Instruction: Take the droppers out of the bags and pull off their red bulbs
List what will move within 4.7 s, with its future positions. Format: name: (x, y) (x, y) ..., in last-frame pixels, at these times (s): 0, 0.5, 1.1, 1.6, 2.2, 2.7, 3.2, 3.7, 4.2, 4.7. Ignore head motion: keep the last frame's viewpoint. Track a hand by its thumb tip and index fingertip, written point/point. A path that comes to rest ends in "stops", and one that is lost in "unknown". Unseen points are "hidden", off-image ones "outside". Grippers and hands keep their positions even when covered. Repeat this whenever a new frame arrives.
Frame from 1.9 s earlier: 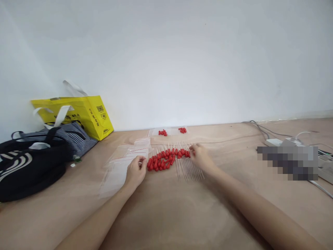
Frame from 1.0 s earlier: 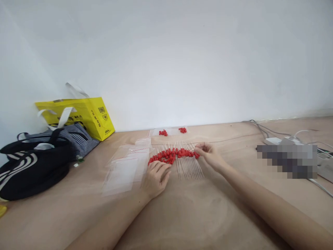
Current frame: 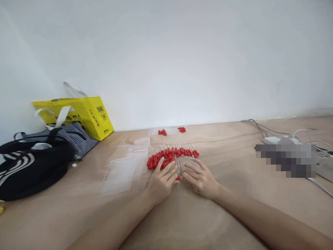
clear dropper tube: (183, 178) (183, 179) (181, 178) (183, 176) (179, 163) (178, 166) hidden hidden hidden hidden
red dropper bulb: (177, 178) (177, 179) (175, 179) (171, 176) (156, 157) hidden hidden hidden hidden hidden
clear dropper tube: hidden hidden hidden hidden hidden hidden (194, 148) (194, 148) (193, 155) (182, 170)
red dropper bulb: hidden hidden hidden hidden hidden (196, 154) (196, 156) (197, 155) (186, 159) (171, 171)
left hand: (179, 179)/(178, 176) (177, 178)/(177, 178) (175, 178)/(176, 180) (168, 175)/(173, 176) (158, 156)/(160, 150) (166, 168)/(166, 163) (166, 172)/(168, 173) (166, 172)/(168, 173) (170, 172)/(172, 166) (171, 172)/(173, 171)
right hand: (189, 177)/(182, 178) (187, 177)/(183, 179) (188, 178)/(183, 179) (189, 176)/(185, 177) (183, 163)/(180, 158) (180, 161)/(181, 155) (194, 152)/(197, 153) (195, 151)/(196, 155) (189, 156)/(190, 156) (186, 173)/(183, 172)

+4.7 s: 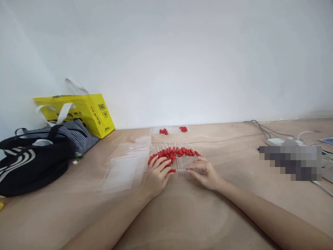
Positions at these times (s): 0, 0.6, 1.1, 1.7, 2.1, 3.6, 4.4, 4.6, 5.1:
clear dropper tube: (184, 170) (183, 175) (182, 176) (187, 170) (194, 154) hidden hidden hidden hidden
red dropper bulb: (172, 171) (177, 175) (177, 176) (166, 170) (156, 155) hidden hidden hidden hidden
clear dropper tube: hidden hidden hidden hidden hidden hidden (187, 170) (184, 173) (184, 177)
red dropper bulb: hidden hidden hidden hidden hidden hidden (176, 171) (177, 173) (179, 177)
left hand: (172, 172)/(174, 171) (176, 175)/(179, 174) (174, 176)/(178, 177) (165, 171)/(169, 171) (156, 162)/(160, 154) (173, 174)/(173, 176) (175, 173)/(178, 171) (176, 173)/(179, 170) (178, 177)/(178, 178)
right hand: (188, 173)/(185, 172) (188, 175)/(182, 175) (189, 176)/(184, 178) (193, 172)/(188, 171) (199, 163)/(191, 160) unknown

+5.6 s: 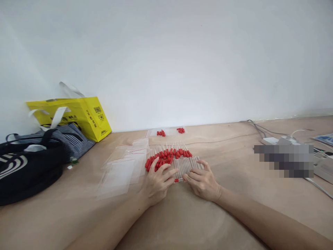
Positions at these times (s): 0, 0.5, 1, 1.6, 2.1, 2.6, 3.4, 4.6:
clear dropper tube: (181, 180) (188, 172) (193, 158) (191, 165) hidden hidden hidden hidden
red dropper bulb: (176, 181) (169, 176) (154, 159) hidden hidden hidden hidden hidden
clear dropper tube: hidden hidden hidden hidden (189, 148) (188, 147) (185, 169) (183, 176)
red dropper bulb: hidden hidden hidden hidden (190, 154) (190, 153) (175, 171) (178, 176)
left hand: (170, 179)/(175, 181) (165, 174)/(170, 176) (153, 162)/(158, 153) (170, 159)/(168, 153) (170, 178)/(172, 169) (170, 178)/(172, 174) (176, 172)/(177, 173) (174, 176)/(178, 178)
right hand: (189, 178)/(185, 179) (193, 173)/(189, 172) (198, 166)/(189, 160) (193, 167)/(189, 166) (193, 149)/(193, 150) (183, 142)/(186, 143) (188, 170)/(186, 170) (187, 175)/(185, 177)

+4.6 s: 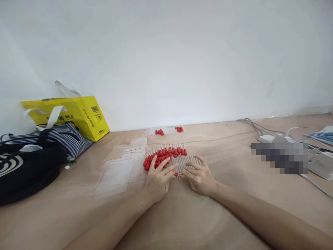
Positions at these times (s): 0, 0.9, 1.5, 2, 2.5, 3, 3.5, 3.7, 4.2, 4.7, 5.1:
clear dropper tube: (181, 174) (183, 158) (174, 162) hidden hidden hidden hidden hidden hidden hidden hidden
red dropper bulb: (176, 174) (166, 168) (165, 165) (201, 155) (200, 156) (199, 156) stops
clear dropper tube: hidden hidden hidden hidden hidden hidden (185, 142) (178, 153) (172, 175) stops
left hand: (172, 174)/(176, 176) (164, 170)/(167, 165) (163, 168)/(164, 167) (174, 154)/(172, 155) (188, 149)/(183, 145) (188, 148)/(182, 144) (186, 142)/(184, 145) (173, 156)/(172, 160) (171, 175)/(168, 174) (167, 176)/(167, 181) (165, 178)/(166, 185)
right hand: (185, 173)/(183, 175) (187, 160)/(184, 161) (175, 162)/(174, 159) (204, 158)/(201, 157) (203, 158)/(199, 158) (199, 156)/(197, 159) (203, 154)/(201, 155) (199, 159)/(197, 154) (177, 174)/(175, 172) (180, 174)/(178, 176) (180, 175)/(179, 177)

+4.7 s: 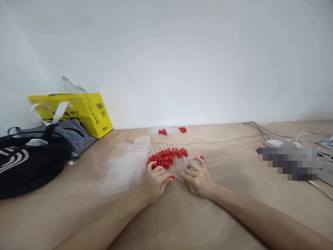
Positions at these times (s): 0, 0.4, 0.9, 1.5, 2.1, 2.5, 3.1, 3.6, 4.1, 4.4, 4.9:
clear dropper tube: (178, 177) (177, 178) (179, 178) (190, 160) (188, 165) hidden hidden hidden hidden hidden hidden
red dropper bulb: (172, 177) (171, 179) (172, 178) (165, 172) (170, 172) (176, 172) (194, 150) (192, 153) stops
clear dropper tube: hidden hidden hidden hidden hidden hidden hidden hidden (185, 145) (192, 143) (184, 167)
red dropper bulb: hidden hidden hidden hidden hidden hidden hidden (187, 152) (184, 151) (191, 148) (174, 169)
left hand: (171, 177)/(170, 182) (168, 179)/(169, 186) (170, 179)/(173, 180) (163, 172)/(166, 170) (176, 176)/(169, 175) (179, 176)/(173, 175) (172, 169)/(171, 170) (170, 168)/(170, 170) (169, 168)/(169, 170) (170, 168)/(170, 167) (174, 170)/(176, 170)
right hand: (183, 176)/(181, 178) (184, 177)/(182, 179) (187, 176)/(183, 177) (195, 163)/(193, 163) (189, 162)/(188, 161) (180, 174)/(177, 172) (198, 150)/(197, 151) (190, 148)/(192, 150) (182, 147)/(185, 149) (189, 142)/(190, 146) (187, 166)/(187, 167)

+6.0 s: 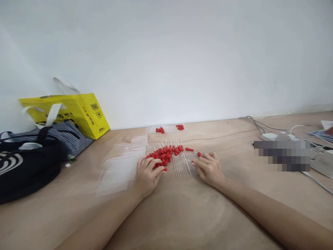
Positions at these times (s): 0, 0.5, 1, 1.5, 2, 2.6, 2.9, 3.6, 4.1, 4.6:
red dropper bulb: (164, 169) (142, 159) (139, 158) (144, 160) (144, 160) (144, 160) (144, 160) (144, 160) (144, 160) hidden
clear dropper tube: hidden hidden hidden hidden (150, 141) (176, 171) (177, 172) (177, 175) stops
red dropper bulb: hidden hidden hidden hidden hidden (167, 172) (170, 172) (171, 176) (171, 179) (168, 177)
left hand: (161, 168)/(163, 169) (143, 159)/(145, 155) (144, 155)/(143, 158) (150, 154)/(145, 157) (150, 144)/(148, 151) (171, 171)/(169, 172) (174, 174)/(174, 171) (172, 177)/(175, 174) (171, 179)/(174, 176) (164, 175)/(168, 178)
right hand: (195, 163)/(192, 162) (193, 160)/(189, 157) (191, 161)/(188, 157) (191, 159)/(190, 158) (192, 159)/(190, 159) (181, 173)/(177, 167) (182, 172)/(178, 172) (183, 174)/(178, 176) (185, 176)/(180, 178) (189, 172)/(184, 173)

